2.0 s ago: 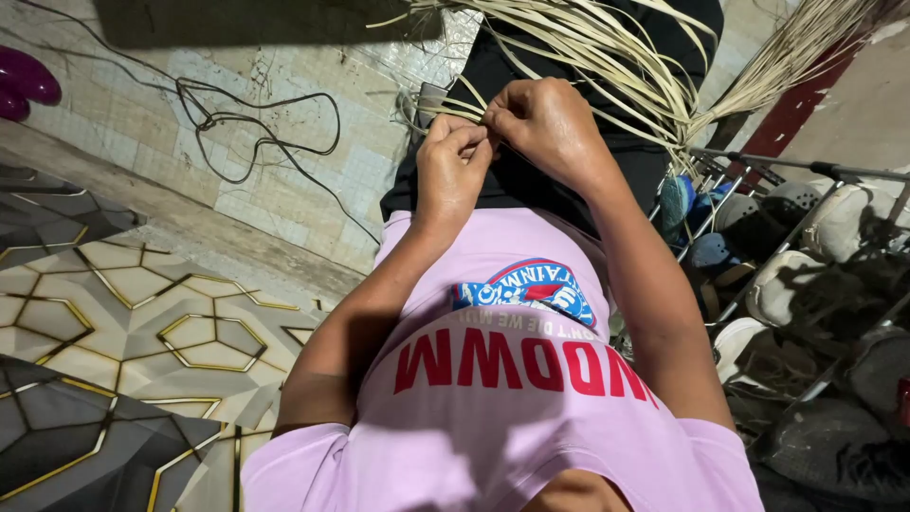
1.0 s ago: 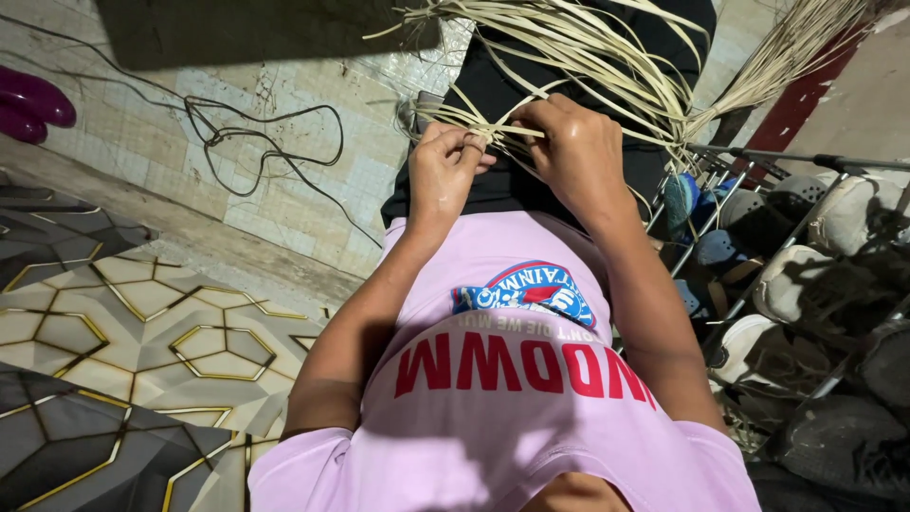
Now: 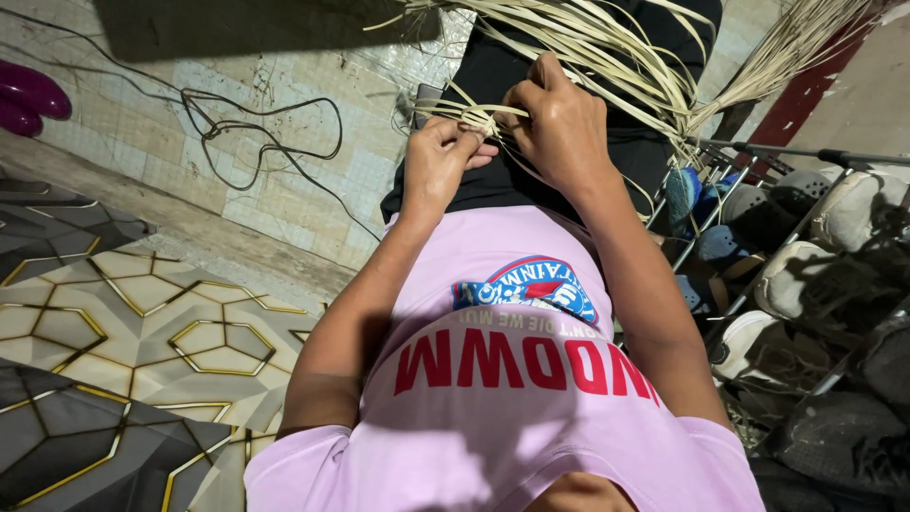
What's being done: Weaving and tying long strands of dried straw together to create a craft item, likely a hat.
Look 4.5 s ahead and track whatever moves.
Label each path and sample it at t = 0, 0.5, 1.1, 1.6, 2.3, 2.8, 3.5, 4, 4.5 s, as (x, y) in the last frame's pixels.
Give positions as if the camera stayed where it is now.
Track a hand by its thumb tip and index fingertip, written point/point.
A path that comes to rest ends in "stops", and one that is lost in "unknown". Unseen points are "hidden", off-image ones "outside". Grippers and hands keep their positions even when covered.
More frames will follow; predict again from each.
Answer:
left hand: (478, 137)/(486, 139) (482, 141)/(487, 139) (482, 134)/(485, 135) (487, 133)/(484, 133) (467, 147)/(476, 151) (478, 135)/(476, 139) (465, 126)/(466, 127) (469, 134)/(471, 133) (462, 123)/(465, 134)
right hand: (510, 114)/(518, 107) (513, 119)/(521, 109) (504, 158)/(505, 156) (510, 164)/(507, 154) (443, 117)/(436, 94) (487, 138)/(521, 158) (481, 119)/(489, 153) (490, 137)/(493, 155) (496, 135)/(493, 149)

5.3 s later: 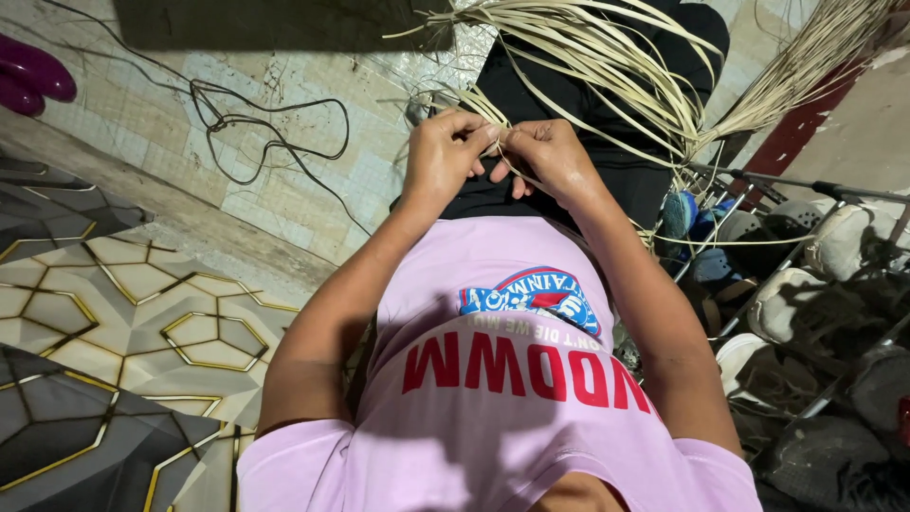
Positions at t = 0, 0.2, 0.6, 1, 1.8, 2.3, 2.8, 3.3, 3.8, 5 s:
small knotted bunch of straw strands: (500, 132) (505, 130) (519, 144) (527, 157) (530, 147) (526, 142) (519, 141) (517, 139) (513, 142) (508, 133)
left hand: (494, 131)/(490, 127) (498, 127)/(494, 129) (502, 125)/(497, 130) (458, 86)/(458, 96) (516, 145)/(512, 153) (514, 146)/(515, 154) (509, 140)/(515, 151) (505, 138)/(508, 120) (498, 135)/(491, 136) (494, 144)/(487, 140)
right hand: (505, 140)/(500, 153) (504, 138)/(501, 152) (508, 162)/(507, 167) (529, 186)/(516, 166) (693, 240)/(701, 199) (524, 148)/(518, 184) (530, 142)/(528, 164) (527, 137)/(527, 164) (526, 144)/(518, 170) (515, 133)/(508, 159)

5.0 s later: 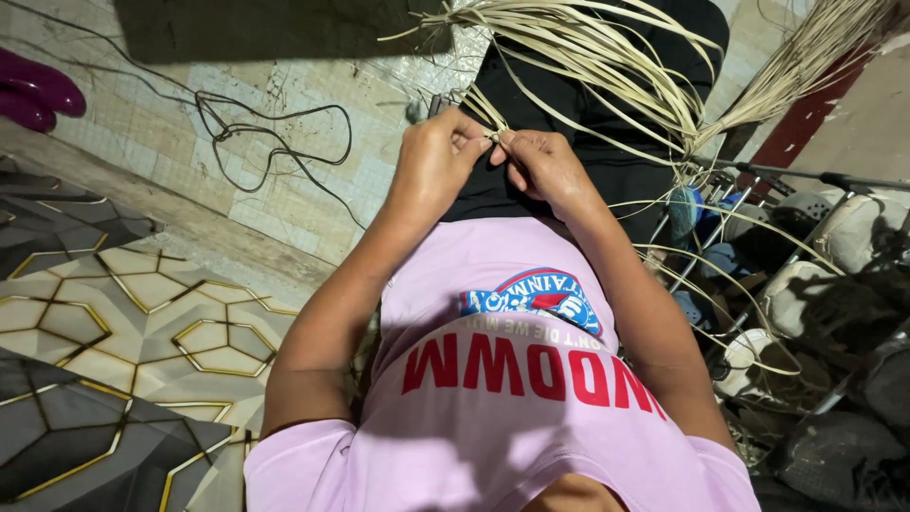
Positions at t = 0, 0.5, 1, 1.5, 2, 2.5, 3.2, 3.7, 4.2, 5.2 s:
left hand: (484, 147)/(477, 143) (483, 144)/(480, 133) (489, 141)/(485, 135) (489, 142)/(485, 139) (493, 145)/(491, 140) (496, 148)/(491, 143) (495, 149)/(491, 143) (495, 149)/(489, 142) (494, 151)/(491, 143) (490, 150)/(498, 143)
right hand: (505, 135)/(499, 161) (504, 132)/(498, 161) (504, 138)/(500, 164) (514, 143)/(518, 165) (510, 145)/(523, 136) (523, 143)/(522, 133) (527, 141)/(513, 139) (525, 137)/(507, 145) (525, 137)/(505, 144) (505, 172)/(511, 173)

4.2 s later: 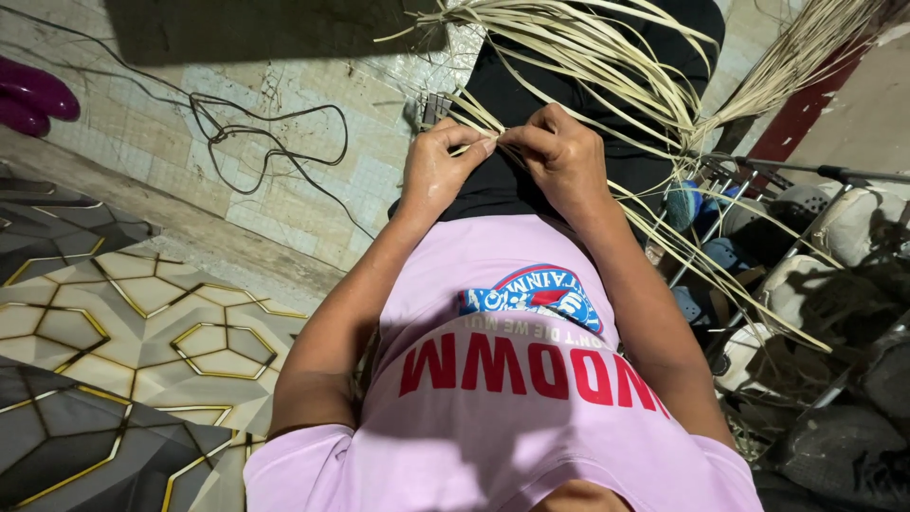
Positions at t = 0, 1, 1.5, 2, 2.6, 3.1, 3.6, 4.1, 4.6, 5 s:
right hand: (521, 135)/(501, 143) (502, 171)/(508, 172) (509, 169)/(510, 172) (490, 214)/(496, 201) (519, 157)/(521, 148) (517, 160)/(531, 159) (518, 166)/(525, 163) (510, 145)/(507, 142) (655, 178)/(679, 196) (525, 134)/(523, 127)

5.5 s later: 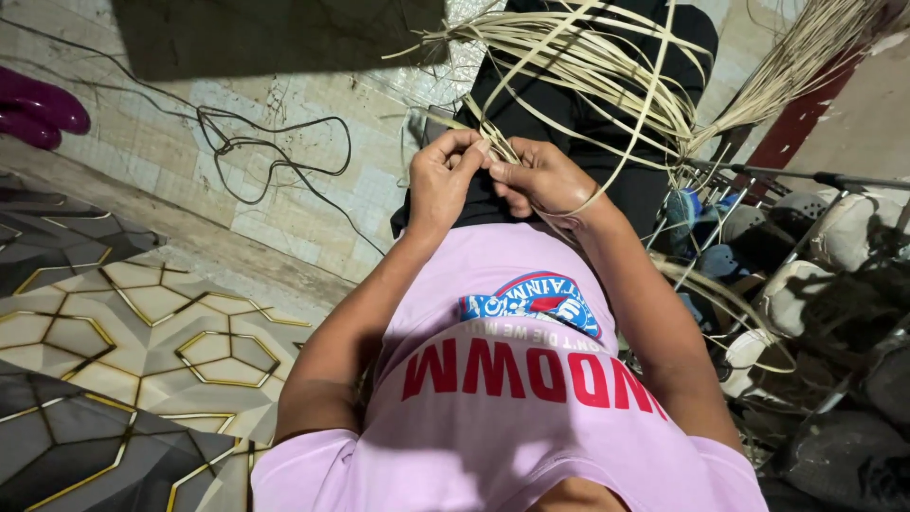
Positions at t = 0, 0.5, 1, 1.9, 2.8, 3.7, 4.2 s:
left hand: (486, 144)/(488, 137) (490, 128)/(477, 114) (345, 52)/(351, 41) (479, 141)/(486, 142) (481, 140)/(488, 137) stops
right hand: (489, 166)/(494, 166) (496, 148)/(498, 170) (502, 146)/(499, 169) (495, 160)/(496, 178) (520, 114)/(516, 139) (494, 170)/(512, 145) (495, 163)/(512, 151)

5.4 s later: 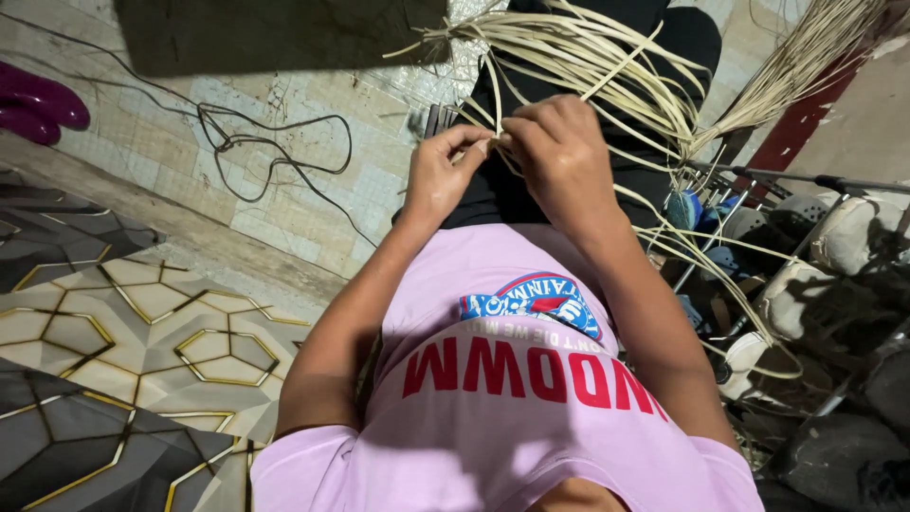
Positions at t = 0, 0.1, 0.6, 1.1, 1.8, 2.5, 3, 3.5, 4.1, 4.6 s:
small knotted bunch of straw strands: (499, 138) (501, 142) (502, 152) (491, 140) (506, 149) (502, 150) (495, 164) (504, 171) (504, 137) (502, 133)
left hand: (486, 150)/(495, 136) (489, 151)/(494, 138) (492, 153)/(494, 146) (479, 139)/(480, 133) (498, 147)/(500, 146) (493, 156)/(495, 148) (487, 167)/(486, 171) outside outside outside
right hand: (496, 126)/(501, 124) (508, 138)/(524, 147) (512, 167)/(527, 168) (580, 165)/(573, 163) (575, 218)/(585, 164) (508, 150)/(503, 174) (501, 173)/(492, 190) (511, 169)/(496, 197) (508, 134)/(495, 163) (506, 131)/(495, 161)

